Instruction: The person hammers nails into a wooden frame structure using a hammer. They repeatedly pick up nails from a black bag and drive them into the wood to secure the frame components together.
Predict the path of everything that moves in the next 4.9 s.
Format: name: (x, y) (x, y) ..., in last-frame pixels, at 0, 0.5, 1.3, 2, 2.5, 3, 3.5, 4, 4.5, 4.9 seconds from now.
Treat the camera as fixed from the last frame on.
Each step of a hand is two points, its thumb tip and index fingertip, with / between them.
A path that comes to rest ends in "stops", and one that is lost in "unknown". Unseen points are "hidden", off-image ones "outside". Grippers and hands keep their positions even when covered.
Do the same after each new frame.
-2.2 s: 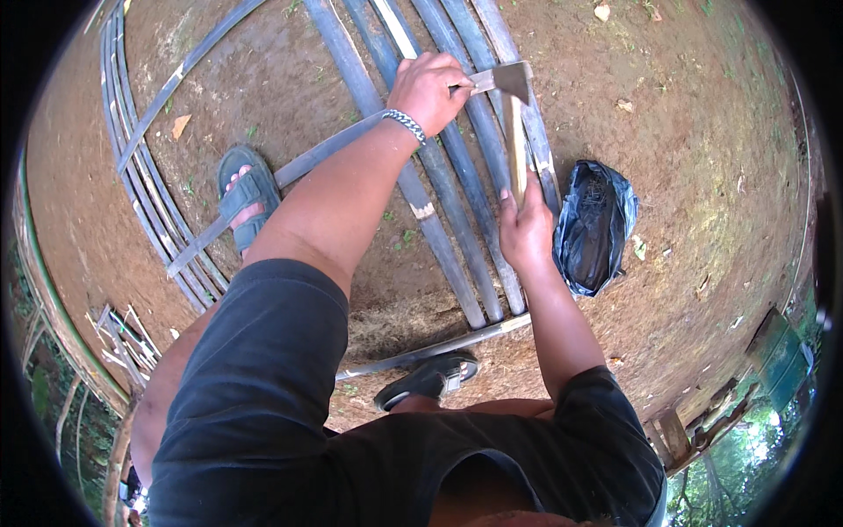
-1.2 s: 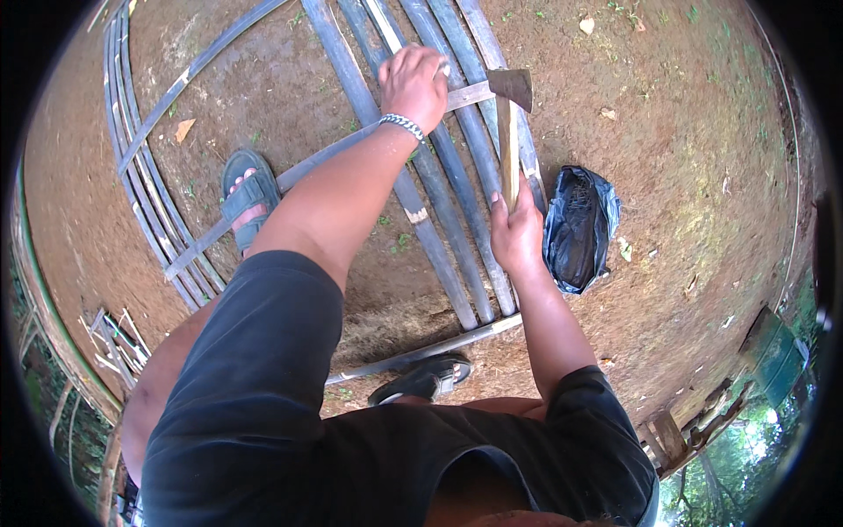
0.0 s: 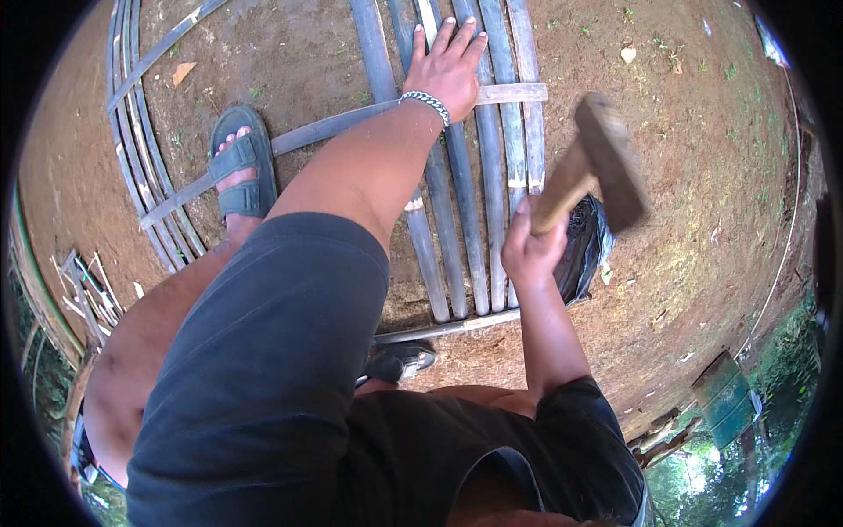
wooden-handled hatchet: (580, 169) (521, 137) (562, 138) (499, 153) (528, 161) (627, 332) (616, 373) (614, 351) (580, 287) (525, 254)
small metal nail: hidden hidden hidden hidden hidden hidden hidden hidden (434, 140) (445, 82)
left hand: (465, 68)/(480, 34) (469, 63)/(483, 28) (461, 67)/(474, 31) (464, 62)/(478, 26) (459, 56)/(471, 19) (563, 245)/(563, 241) (554, 217)/(550, 206) (565, 225)/(561, 224) (432, 146)/(436, 139) (445, 84)/(442, 79)
right hand: (521, 200)/(542, 181) (510, 207)/(526, 180) (519, 197)/(536, 177) (494, 211)/(504, 197) (504, 225)/(512, 215) (565, 368)/(571, 360) (554, 397)/(561, 389) (548, 386)/(554, 379) (524, 349)/(530, 338) (491, 334)/(495, 320)

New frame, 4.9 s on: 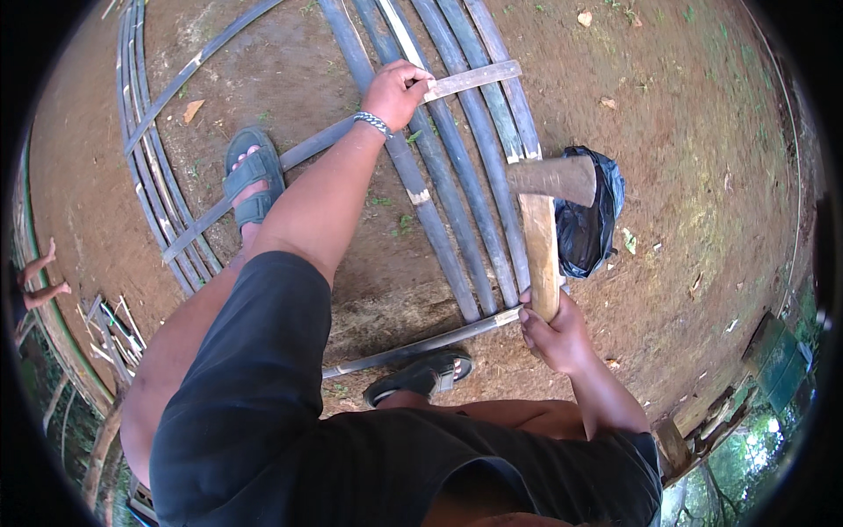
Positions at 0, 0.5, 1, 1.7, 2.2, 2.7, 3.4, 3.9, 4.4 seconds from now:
wooden-handled hatchet: (539, 224) (502, 140) (464, 116) (467, 122) (491, 110) (476, 113) (539, 133) (491, 121) (533, 97)
left hand: (430, 83)/(427, 81) (425, 90)/(423, 88) (431, 92)/(429, 90) (431, 96)/(432, 96) (407, 66)/(408, 40) (407, 74)/(417, 43) stops
right hand: (521, 315)/(523, 300) (498, 221)/(506, 200) (482, 185)/(492, 156) (484, 188)/(496, 156) (491, 183)/(508, 149) (489, 179)/(497, 144) (492, 175)/(498, 149) (491, 182)/(502, 169) (496, 166)/(504, 139)

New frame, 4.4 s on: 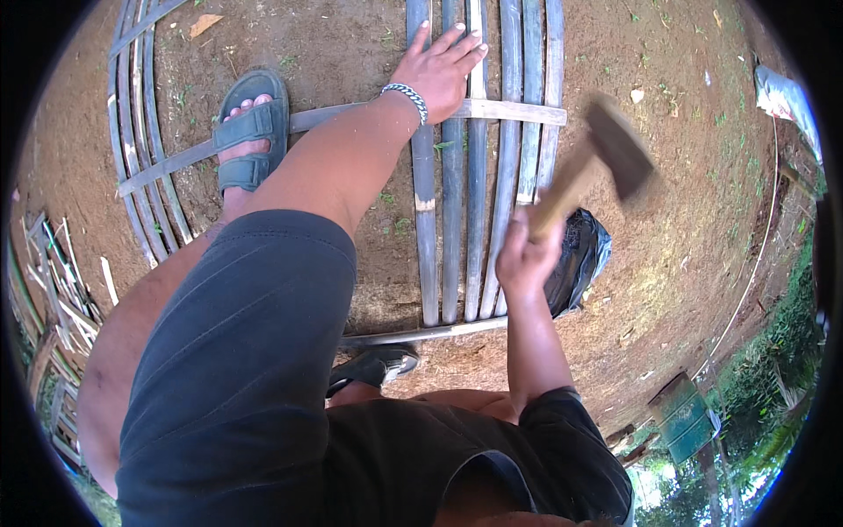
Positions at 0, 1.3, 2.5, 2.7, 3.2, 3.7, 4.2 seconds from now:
wooden-handled hatchet: (580, 169) (510, 147) (624, 344) (614, 371) (599, 392) (595, 355) (574, 305)
left hand: (458, 78)/(482, 49) (461, 78)/(485, 50) (547, 258)/(553, 258) (547, 259)/(547, 253) (553, 242)/(547, 236) (563, 254)/(563, 248) (450, 142)/(450, 135)
right hand: (518, 213)/(537, 194) (502, 208)/(509, 200) (558, 375)/(563, 368) (546, 397)/(552, 389) (533, 416)/(538, 408) (530, 391)/(536, 383) (517, 360)/(523, 350)

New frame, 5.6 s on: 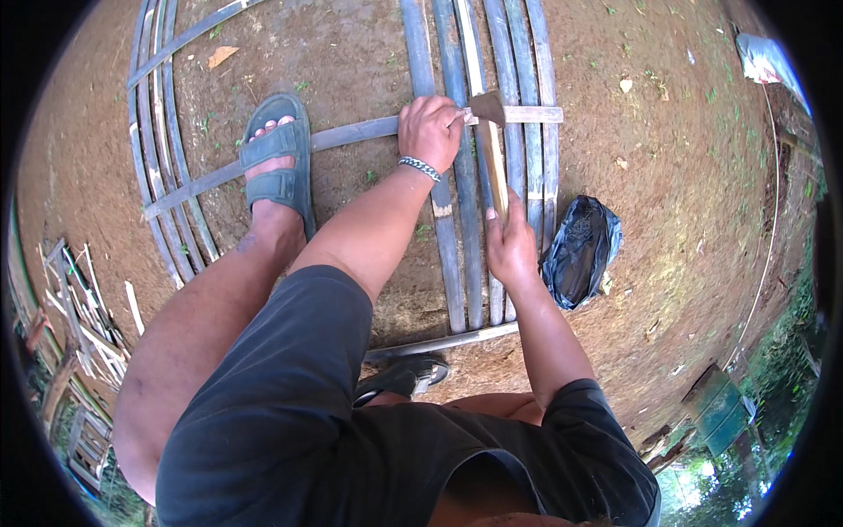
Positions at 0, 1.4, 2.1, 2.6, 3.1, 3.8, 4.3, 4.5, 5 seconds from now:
wooden-handled hatchet: (491, 145) (505, 142) (489, 146) (512, 135) (559, 149) (576, 157) (543, 184) (578, 156) (603, 222)
left hand: (459, 116)/(459, 116) (459, 117)/(459, 115) (444, 94)/(455, 63) (442, 92)/(456, 62) stops
right hand: (493, 213)/(507, 186) (498, 209)/(516, 181) (499, 214)/(511, 179) (509, 209)/(527, 176) (510, 209)/(533, 177) (510, 208)/(528, 185) (491, 209)/(501, 188) (518, 202)/(532, 186) (505, 202)/(514, 188)

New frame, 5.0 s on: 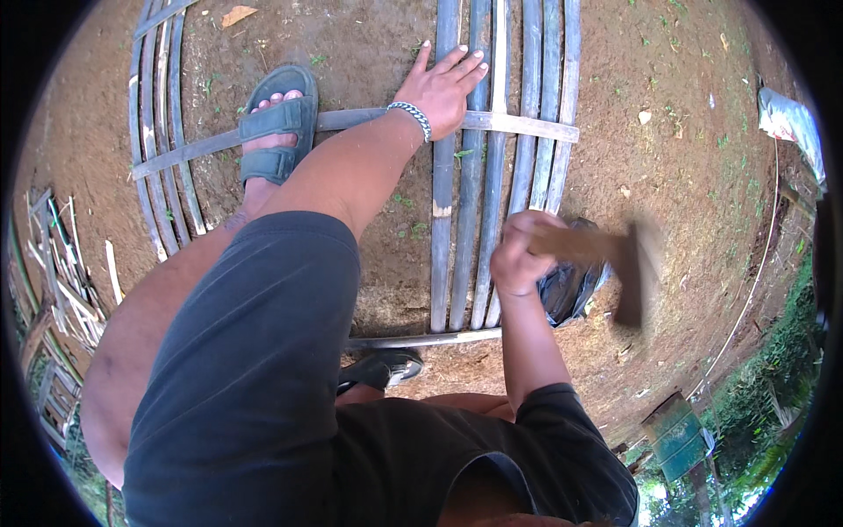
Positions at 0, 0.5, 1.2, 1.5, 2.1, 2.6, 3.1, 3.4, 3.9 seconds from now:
wooden-handled hatchet: (599, 250) (484, 163) (603, 386) (583, 400) (581, 360) (568, 308) (537, 253) (522, 233) (493, 178)
small metal nail: hidden hidden hidden hidden hidden (466, 168) (434, 132) (441, 122) (448, 118)
left hand: (454, 91)/(478, 63) (449, 85)/(473, 59) (561, 239)/(557, 233) (559, 240)/(556, 232) (566, 251)/(561, 247) (468, 167)/(469, 162) (433, 130)/(431, 126) (437, 121)/(433, 117) (443, 119)/(442, 116)
right hand: (505, 214)/(517, 201) (482, 221)/(490, 217) (540, 410)/(548, 400) (523, 426)/(529, 414) (521, 401)/(528, 387) (514, 367)/(521, 351) (496, 323)/(502, 303) (486, 307)/(491, 285) (467, 257)/(476, 241)

